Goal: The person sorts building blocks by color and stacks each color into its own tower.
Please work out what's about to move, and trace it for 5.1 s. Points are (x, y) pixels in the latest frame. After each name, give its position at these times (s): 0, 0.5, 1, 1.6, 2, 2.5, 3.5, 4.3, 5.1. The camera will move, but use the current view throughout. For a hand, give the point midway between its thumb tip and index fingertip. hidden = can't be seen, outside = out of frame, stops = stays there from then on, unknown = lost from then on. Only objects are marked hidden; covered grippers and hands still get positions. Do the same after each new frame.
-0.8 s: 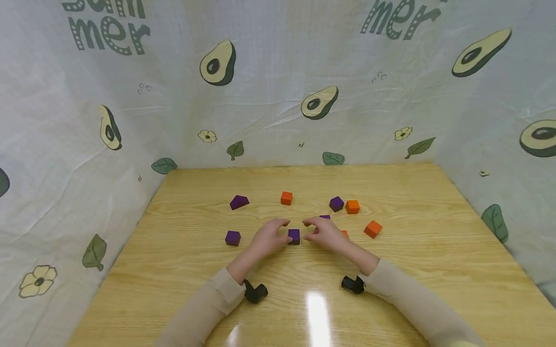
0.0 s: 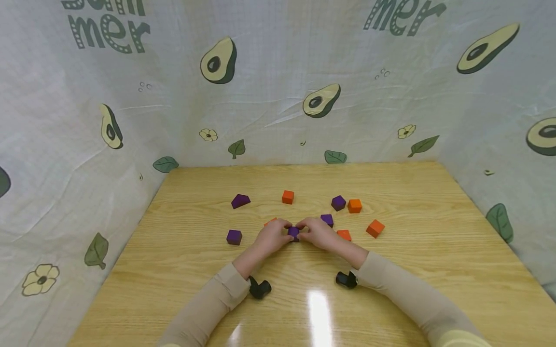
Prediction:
purple cube: (328, 221) (328, 221) (328, 221) (327, 221) (326, 222) (326, 221) (315, 229) (305, 231) (305, 231)
right hand: (298, 234) (298, 232) (297, 231) (312, 219) (327, 222) (328, 221) (317, 230) (306, 233) (305, 233)

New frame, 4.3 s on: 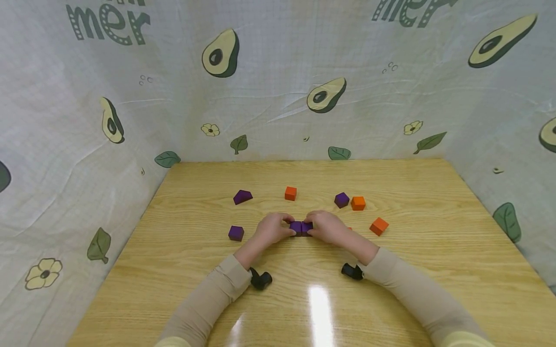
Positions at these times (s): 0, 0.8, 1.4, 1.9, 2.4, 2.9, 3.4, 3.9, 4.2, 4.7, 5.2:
purple cube: (236, 233) (236, 233) (236, 233) (236, 233) (236, 233) (236, 233) (236, 233) (238, 232) (250, 225) (265, 222) (280, 220)
left hand: (297, 230) (298, 229) (297, 229) (297, 227) (258, 213) (238, 234) (238, 235) (241, 234) (252, 228) (268, 224) (284, 223)

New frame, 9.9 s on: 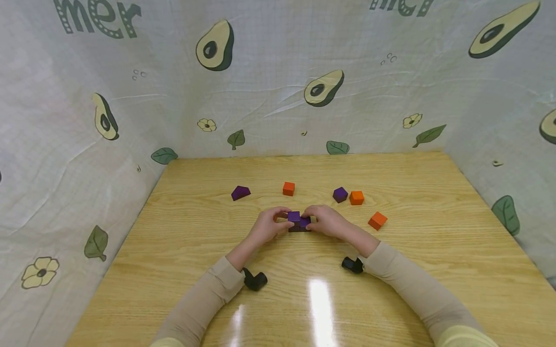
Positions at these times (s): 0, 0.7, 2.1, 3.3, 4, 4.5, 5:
purple cube: (341, 195) (341, 195) (341, 195) (333, 195) (311, 216) (306, 217) (305, 218)
right hand: (305, 225) (305, 224) (345, 189) (338, 195) (314, 218) (309, 219) (307, 219)

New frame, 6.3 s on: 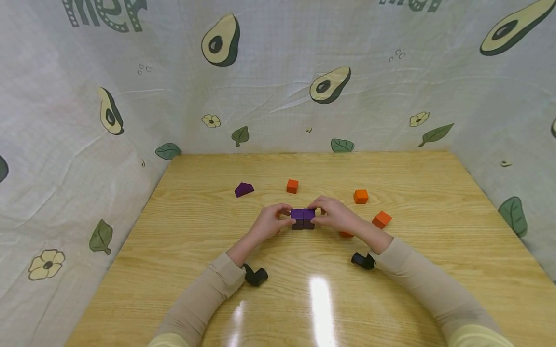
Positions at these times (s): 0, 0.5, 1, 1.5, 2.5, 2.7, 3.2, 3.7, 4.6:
purple triangular block: (244, 189) (244, 189) (244, 189) (244, 189) (246, 187) (250, 185) (278, 188) (298, 203) (303, 210)
left hand: (296, 216) (296, 216) (277, 200) (239, 174) (244, 187) (248, 184) (277, 189) (300, 204) (306, 212)

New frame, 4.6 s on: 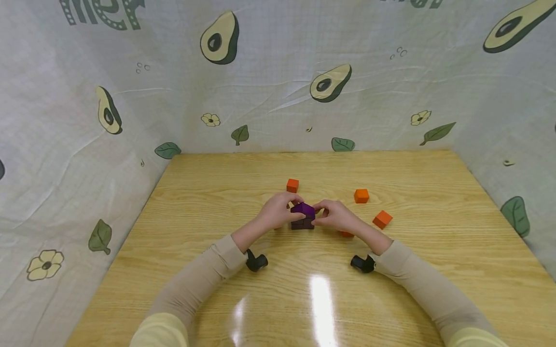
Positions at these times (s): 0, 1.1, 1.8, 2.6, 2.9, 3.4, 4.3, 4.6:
orange cube: (347, 233) (347, 233) (347, 233) (347, 233) (347, 233) (348, 230) (333, 237) (326, 239)
left hand: (306, 212) (307, 212) (299, 213) (280, 219) (289, 232) (305, 241) (321, 243) (322, 242)
right hand: (313, 219) (313, 219) (319, 214) (347, 215) (355, 223) (355, 229) (340, 237) (333, 241)

